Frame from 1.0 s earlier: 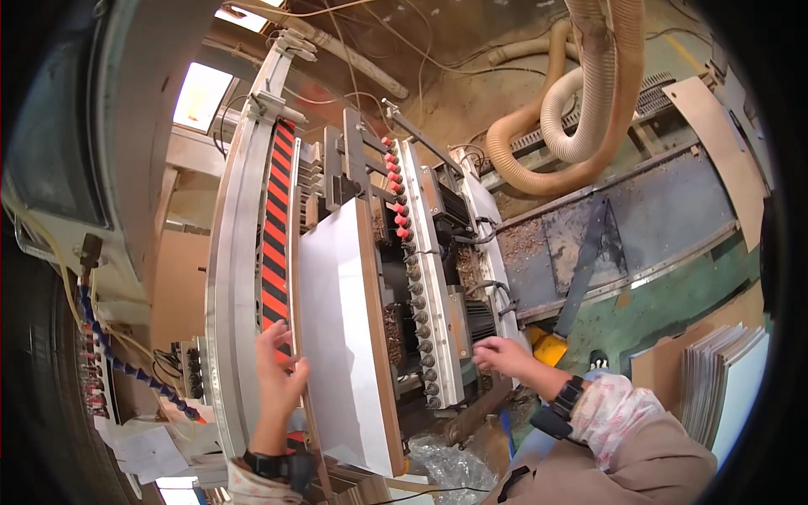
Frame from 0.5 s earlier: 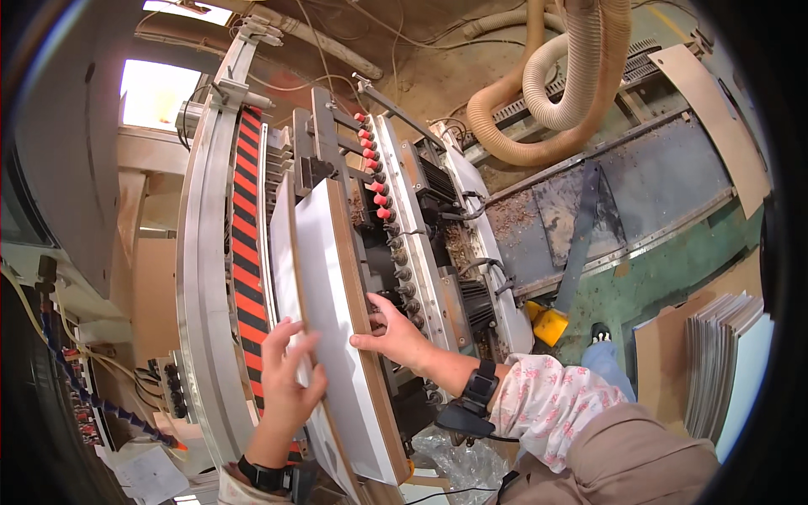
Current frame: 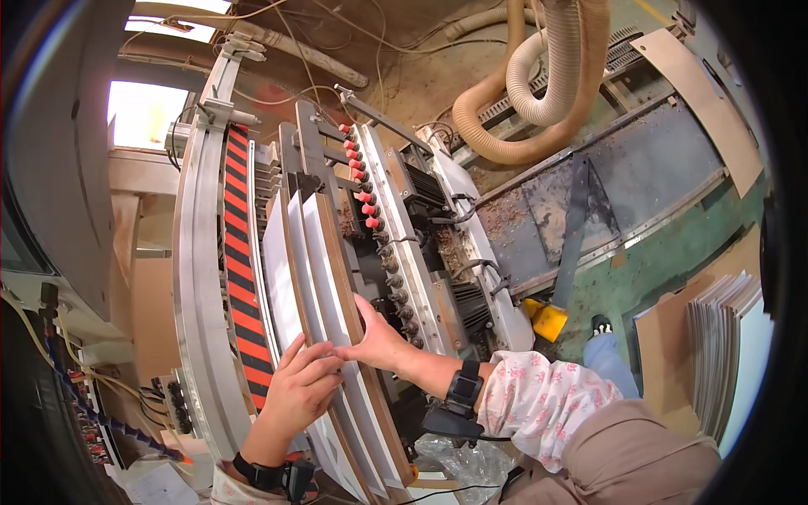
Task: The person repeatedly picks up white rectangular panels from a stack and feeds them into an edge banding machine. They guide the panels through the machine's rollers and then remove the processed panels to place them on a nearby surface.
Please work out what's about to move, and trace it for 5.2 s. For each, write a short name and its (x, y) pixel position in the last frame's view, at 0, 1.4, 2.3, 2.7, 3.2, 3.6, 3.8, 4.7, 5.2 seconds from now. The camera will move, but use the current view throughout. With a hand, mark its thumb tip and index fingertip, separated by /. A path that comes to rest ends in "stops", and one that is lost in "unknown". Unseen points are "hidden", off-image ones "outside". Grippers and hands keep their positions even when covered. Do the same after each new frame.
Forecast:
bunch of white drilled panels: (341, 331) (334, 342) (334, 342) (335, 346) (335, 341) (384, 356) (496, 365) hidden hidden
bunch of white rectangular panels: (293, 322) (273, 347) (281, 348) (283, 344) (274, 348) (310, 339) (314, 326) hidden hidden
left hand: (330, 387)/(338, 380) (291, 408)/(293, 396) (305, 411)/(304, 402) (318, 409)/(316, 400) (296, 413)/(295, 405) (341, 394)/(342, 388) (357, 384)/(358, 380) (718, 362)/(711, 357) (739, 322)/(731, 302)
right hand: (332, 355)/(359, 294) (335, 335)/(341, 319) (325, 336)/(338, 327) (335, 344)/(352, 320) (328, 330)/(344, 325) (410, 352)/(404, 338) (529, 363)/(517, 341) unknown

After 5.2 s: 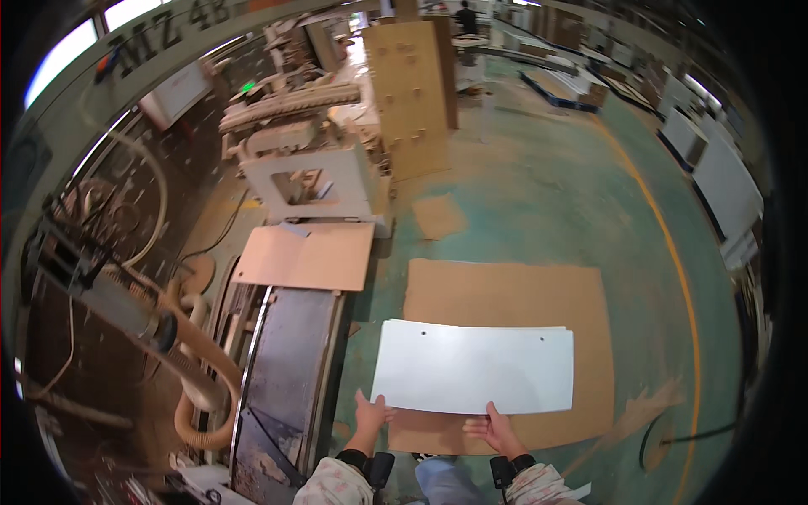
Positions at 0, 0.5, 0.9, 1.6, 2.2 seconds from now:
bunch of white drilled panels: (475, 370) (407, 364) hidden hidden hidden
left hand: (384, 395)/(369, 393) (350, 487)/(369, 488) outside unknown
right hand: (491, 403)/(476, 411) (401, 422)/(402, 434) outside unknown

